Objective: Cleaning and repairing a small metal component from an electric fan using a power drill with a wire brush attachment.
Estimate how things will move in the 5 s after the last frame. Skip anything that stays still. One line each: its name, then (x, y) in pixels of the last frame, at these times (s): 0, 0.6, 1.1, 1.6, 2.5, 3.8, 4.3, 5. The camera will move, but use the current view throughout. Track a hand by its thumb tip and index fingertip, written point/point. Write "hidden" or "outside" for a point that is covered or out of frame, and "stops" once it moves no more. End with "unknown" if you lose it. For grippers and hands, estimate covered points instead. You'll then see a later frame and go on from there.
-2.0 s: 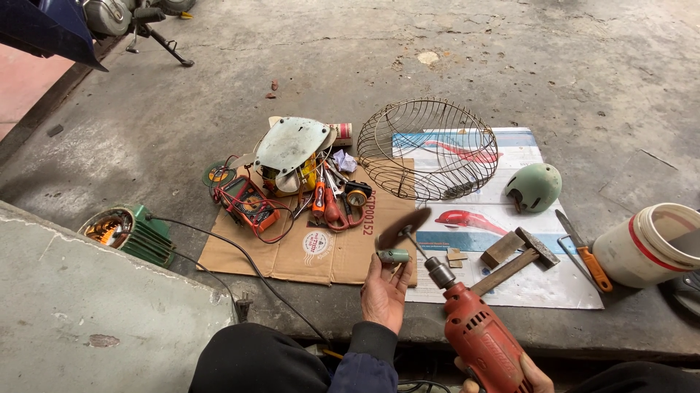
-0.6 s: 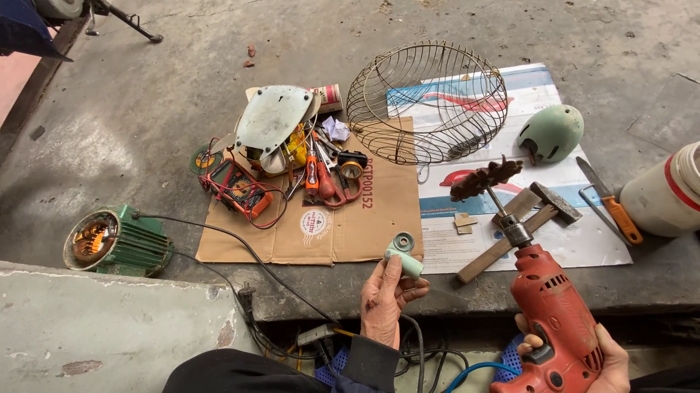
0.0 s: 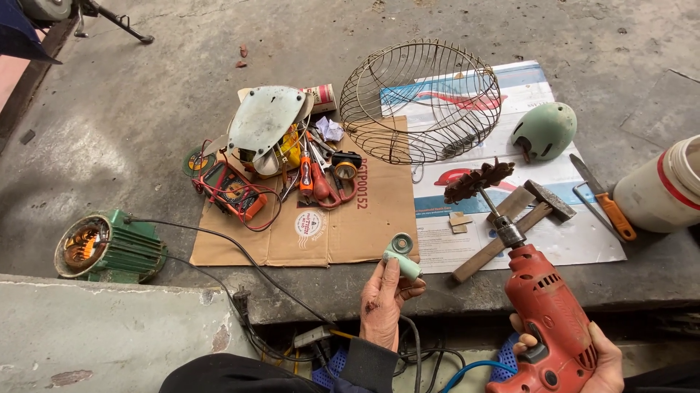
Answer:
red power drill with brush attachment: (545, 306) (556, 302) (608, 280) (608, 295) (564, 271) (574, 257) stops
small pale green metal fan joint: (401, 258) (398, 256) (401, 257) (421, 259) (402, 262) (355, 265) (358, 284) (350, 296)
small piece of sandpaper: (460, 219) (460, 219) (460, 219) (460, 219) (460, 219) hidden (446, 216) (394, 295)
left hand: (393, 263)/(404, 255) (385, 257)/(398, 255) (390, 253)/(401, 253) (409, 253)/(420, 255) (389, 257)/(402, 259) (364, 280)/(355, 261) (364, 301)/(349, 272) (347, 306)/(346, 293)
right hand: (595, 323)/(543, 299) (604, 325)/(546, 303) (646, 304)/(599, 277) (648, 317)/(605, 294) (599, 277)/(562, 264) (451, 237)/(451, 230) (445, 220)/(443, 218) (400, 302)/(396, 304)

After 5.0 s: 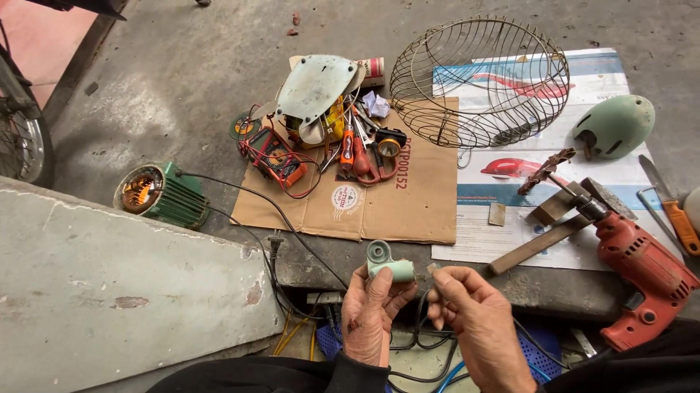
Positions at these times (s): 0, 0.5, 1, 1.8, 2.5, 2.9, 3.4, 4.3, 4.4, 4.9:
small pale green metal fan joint: (388, 264) (399, 272) (412, 281) (407, 272) (412, 276) (432, 291) (412, 274) (407, 275) (407, 275) (435, 285)
small piece of sandpaper: (433, 269) (425, 271) (431, 264) (429, 276) (435, 277) (444, 265) (437, 280) (449, 278) (451, 278) (457, 277)
left hand: (385, 272)/(383, 261) (405, 273)/(408, 265) (424, 288)/(419, 273) (410, 275)/(419, 269) (420, 282)/(428, 271) (439, 298)/(437, 276) (416, 281)/(424, 273) (404, 273)/(417, 276) (404, 273)/(418, 274) (437, 301)/(442, 280)
right hand: (439, 276)/(434, 277) (428, 278)/(424, 279) (436, 271)/(440, 287) (433, 282)/(431, 287) (437, 280)/(442, 294) (449, 264)/(463, 296) (440, 283)/(439, 292) (437, 292)/(425, 281) (440, 289)/(426, 279) (460, 268)/(468, 295)

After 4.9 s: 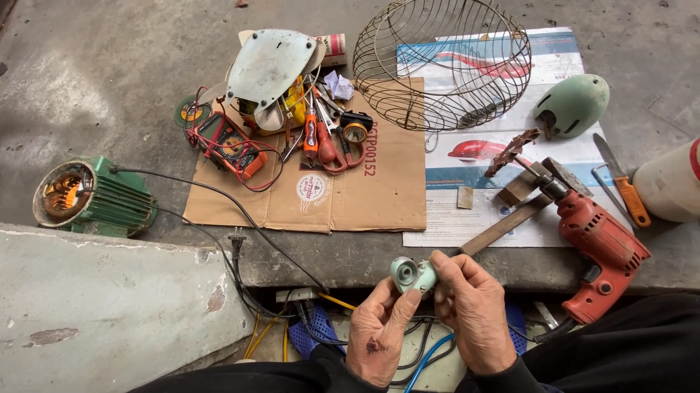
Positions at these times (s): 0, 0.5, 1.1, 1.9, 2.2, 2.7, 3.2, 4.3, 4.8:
small pale green metal fan joint: (412, 275) (410, 275) (419, 286) (408, 280) (409, 280) (416, 281) (406, 277) (403, 266) (394, 200)
small piece of sandpaper: (434, 265) (424, 261) (426, 265) hidden hidden (426, 263) hidden (429, 272) (428, 233)
left hand: (416, 293)/(419, 268) (413, 294)/(410, 272) (422, 302)/(416, 281) (414, 294)/(405, 279) (414, 293)/(406, 276) (419, 293)/(413, 280) (411, 291)/(404, 278) (405, 283)/(397, 272) (385, 217)/(391, 202)
right hand: (436, 256)/(446, 283) (434, 265)/(435, 285) (435, 267)/(430, 286) (419, 274)/(422, 280) (417, 267)/(426, 280) (434, 252)/(432, 279) (420, 271)/(421, 277) (438, 268)/(441, 270) (434, 238)/(430, 237)

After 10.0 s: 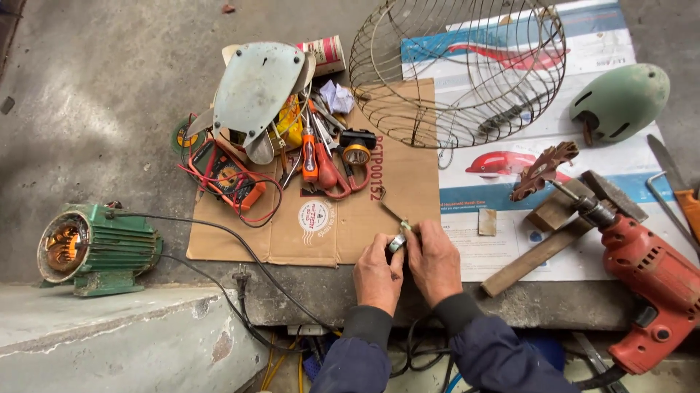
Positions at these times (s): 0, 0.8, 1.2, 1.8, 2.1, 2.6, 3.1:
small pale green metal fan joint: (399, 238) (402, 237) (402, 235) (401, 234) (402, 233) (407, 245) (414, 249)
small piece of sandpaper: hidden (418, 244) hidden hidden hidden hidden (448, 250)
left hand: (401, 253)/(393, 245) (405, 250)/(395, 246) (406, 248)/(394, 247) (406, 245)/(395, 245) (406, 245)/(394, 246) (415, 257)/(403, 241) (414, 260)/(385, 223)
right hand: (408, 231)/(414, 238) (421, 234)/(423, 242) (410, 236)/(419, 246) (409, 233)/(417, 249) (410, 231)/(416, 247) (414, 248)/(418, 254) (449, 251)/(454, 261)

